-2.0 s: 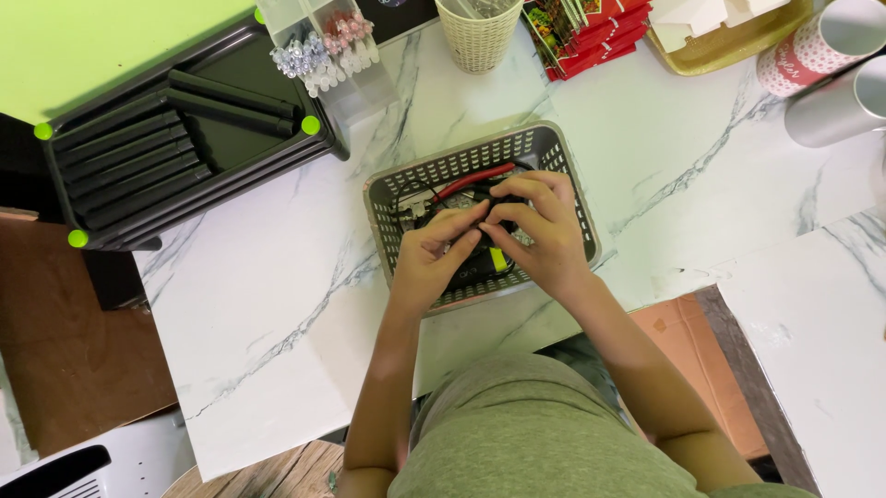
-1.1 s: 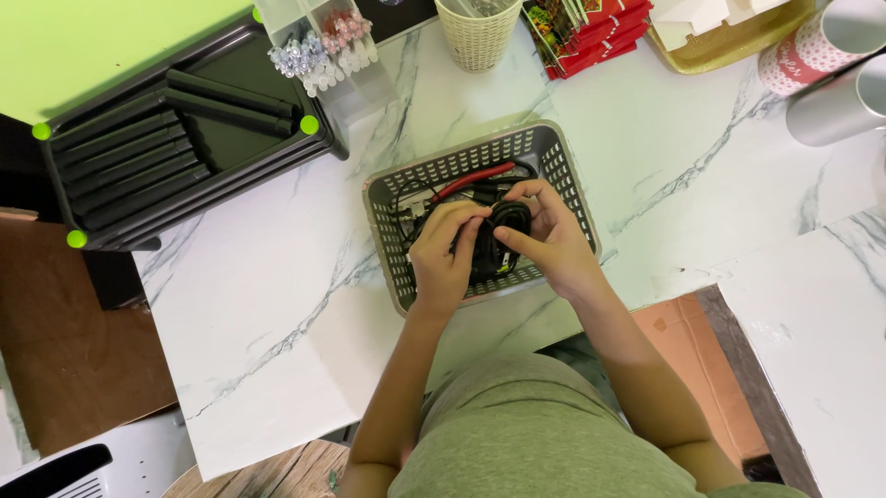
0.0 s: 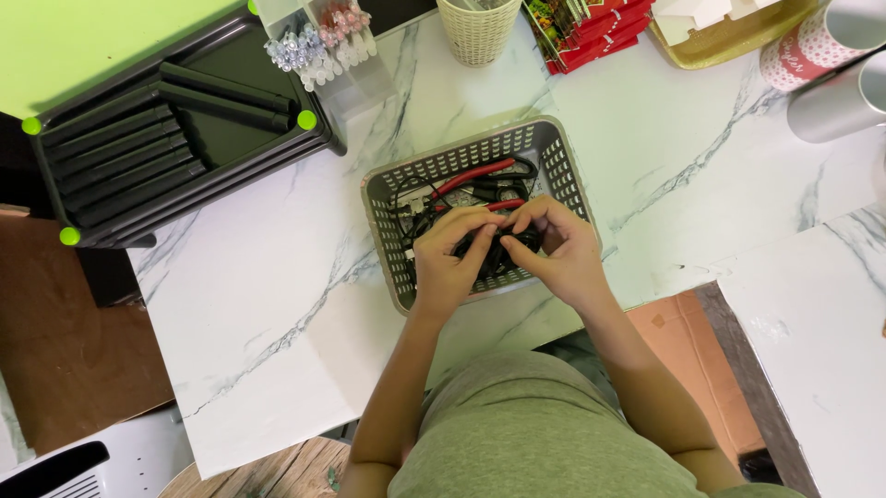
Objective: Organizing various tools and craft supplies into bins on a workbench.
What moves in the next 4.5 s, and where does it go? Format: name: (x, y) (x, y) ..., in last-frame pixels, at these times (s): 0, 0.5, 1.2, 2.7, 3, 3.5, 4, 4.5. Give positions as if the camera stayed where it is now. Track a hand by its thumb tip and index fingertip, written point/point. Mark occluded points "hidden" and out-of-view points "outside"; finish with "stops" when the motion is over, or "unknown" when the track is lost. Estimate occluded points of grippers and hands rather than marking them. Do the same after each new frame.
black glue gun with orange trigger and coiled cord: (498, 252) (501, 252) (512, 263) (503, 233) (520, 223) (508, 222) (540, 207) (511, 217)
left hand: (491, 226)/(495, 216) (493, 240)/(492, 218) (495, 267)/(505, 252) (490, 257)/(485, 248) (496, 248)/(495, 241) (501, 253)/(495, 245) (500, 250)/(497, 243) (483, 223)/(480, 215)
right hand: (506, 245)/(521, 230) (508, 244)/(532, 227) (516, 266)/(533, 233) (521, 269)/(510, 243) (527, 261)/(514, 247) (524, 256)/(528, 212) (515, 265)/(565, 242) (509, 253)/(527, 229)

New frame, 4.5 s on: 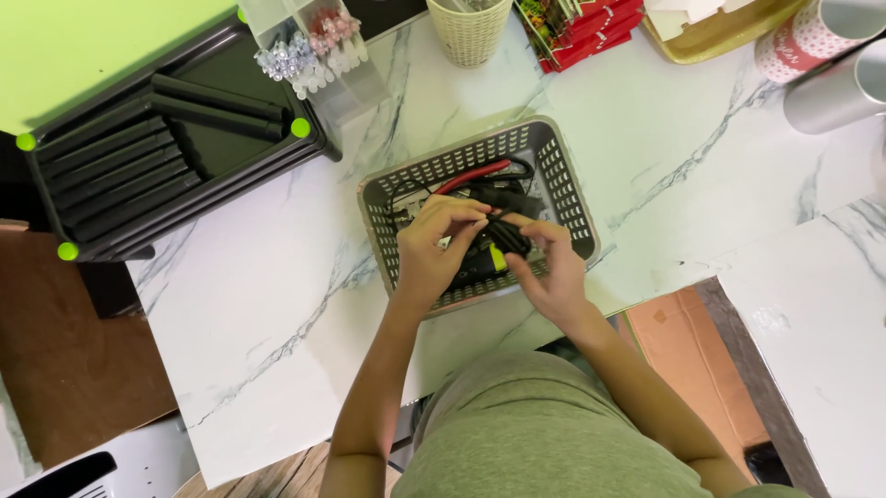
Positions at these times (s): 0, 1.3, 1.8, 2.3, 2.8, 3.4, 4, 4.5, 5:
black glue gun with orange trigger and coiled cord: (509, 216) (504, 236) (496, 247) (501, 261) (541, 202) (506, 270) (503, 272) (538, 204) (511, 275)
left hand: (481, 222)/(478, 215) (499, 238)/(487, 232) (478, 236)/(477, 230) (485, 254)/(483, 246) (471, 235)/(466, 234) (473, 269)/(474, 257) (478, 292)/(473, 285) (473, 273)/(465, 280) (481, 289)/(482, 271)
right hand: (508, 252)/(526, 227) (500, 235)/(522, 229) (501, 276)/(501, 235) (503, 275)/(499, 253) (481, 246)/(485, 230) (498, 281)/(494, 267) (495, 301)/(494, 279) (490, 282)/(491, 266) (504, 292)/(500, 276)

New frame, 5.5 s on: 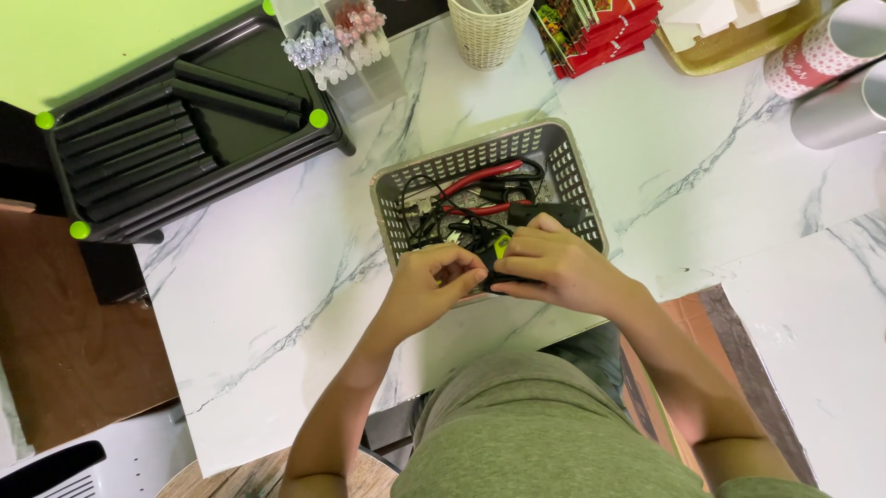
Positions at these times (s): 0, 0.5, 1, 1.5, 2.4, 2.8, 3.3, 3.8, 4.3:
black glue gun with orange trigger and coiled cord: (537, 220) (518, 264) (529, 272) (535, 220) (530, 268) (573, 202) (577, 209) (616, 151) (652, 150)
left hand: (483, 274)/(478, 272) (486, 266)/(487, 250) (487, 279)/(493, 263) (482, 282)/(476, 273) (497, 274)/(501, 258) (498, 273)/(497, 262) (511, 221)/(556, 235) (602, 157)/(616, 141) (643, 158)/(624, 118)
right hand: (497, 292)/(501, 271) (504, 283)/(506, 263) (512, 287)/(511, 270) (498, 298)/(500, 277) (516, 284)/(514, 263) (513, 284)/(519, 266) (534, 293)/(537, 279) (607, 252)/(662, 194) (648, 195)/(656, 177)

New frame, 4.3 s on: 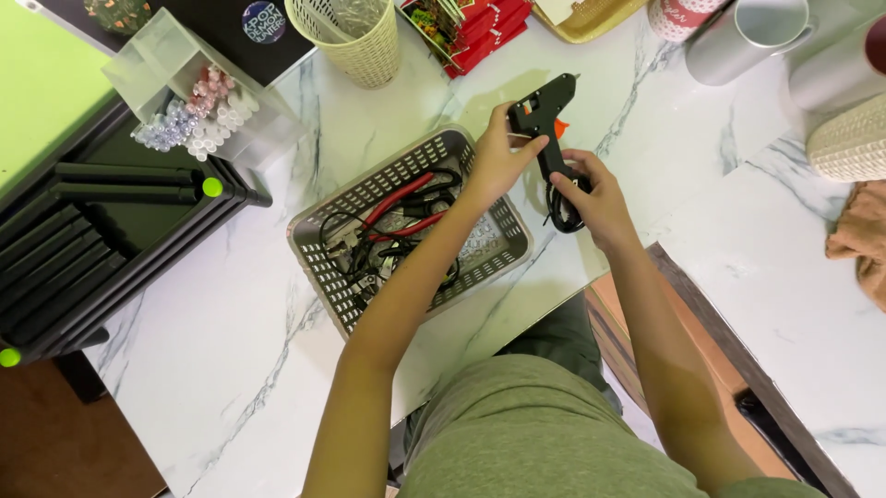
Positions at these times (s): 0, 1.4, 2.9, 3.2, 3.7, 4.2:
black glue gun with orange trigger and coiled cord: (545, 133) (482, 155) stops
thin black cable: (388, 252) (393, 255) (384, 288) (387, 296) (371, 269) (408, 272)
left hand: (544, 140)/(518, 103) (386, 256)/(385, 235) (375, 315)/(376, 308) (389, 319)/(397, 304) (353, 244)/(341, 228) (400, 274)/(419, 266)
right hand: (554, 177)/(559, 157) (412, 261)/(399, 236) (401, 309)/(387, 300) (396, 286)/(372, 272) (409, 297)/(403, 280) (413, 249)/(418, 237)

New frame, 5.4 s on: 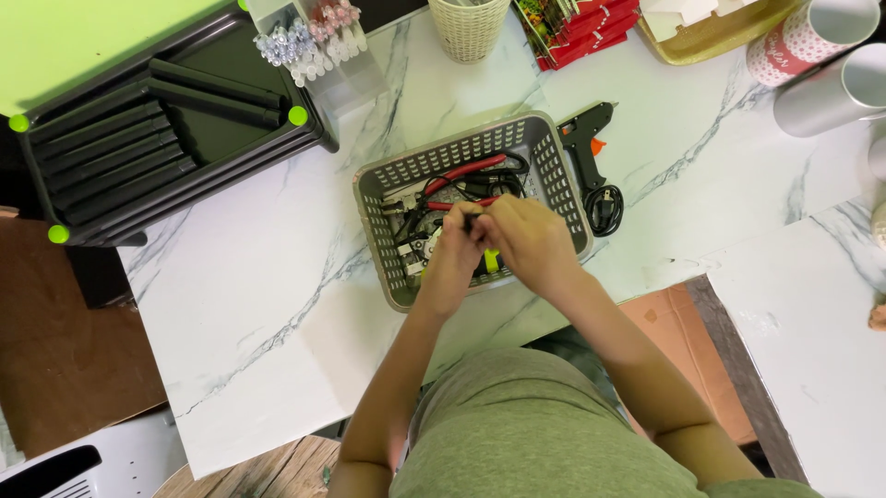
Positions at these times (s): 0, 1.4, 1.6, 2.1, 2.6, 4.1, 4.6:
thin black cable: (471, 223) (441, 257) (457, 244) (471, 238) (455, 229) stops
left hand: (450, 217)/(481, 218) (389, 200)/(415, 231) (422, 205)/(437, 242) (461, 216)/(492, 230) (428, 191)/(450, 222) (442, 200)/(437, 206) (423, 195)/(445, 221)
right hand: (483, 218)/(497, 224) (484, 274)/(513, 270) (489, 238)/(516, 237) (480, 235)/(502, 234) (475, 251)/(454, 230) (452, 272)/(462, 269) (498, 226)/(525, 227)

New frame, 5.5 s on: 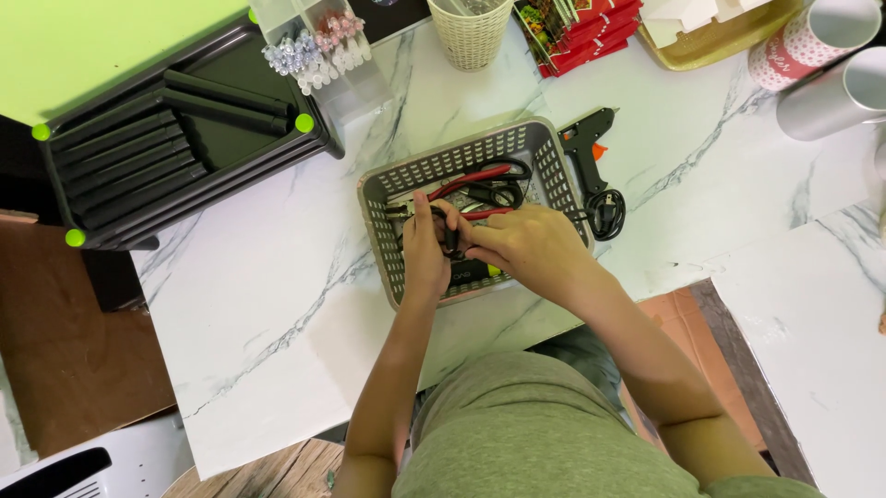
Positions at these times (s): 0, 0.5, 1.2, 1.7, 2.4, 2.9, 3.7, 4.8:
thin black cable: (447, 232) (470, 252) (473, 234) (447, 218) (446, 237) (470, 227) (434, 229) (461, 268)
left hand: (412, 194)/(449, 225) (472, 235)/(488, 256) (463, 212)/(488, 227) (422, 191)/(435, 204) (419, 199)/(440, 225) (466, 214)/(474, 218) (413, 190)/(429, 205) (450, 240)/(462, 268)
right hand: (469, 256)/(466, 232) (497, 255)/(524, 235) (476, 211)/(500, 216) (457, 282)/(443, 234) (507, 208)/(529, 213) (481, 197)/(510, 202) (463, 270)/(462, 265) (503, 226)/(525, 209)

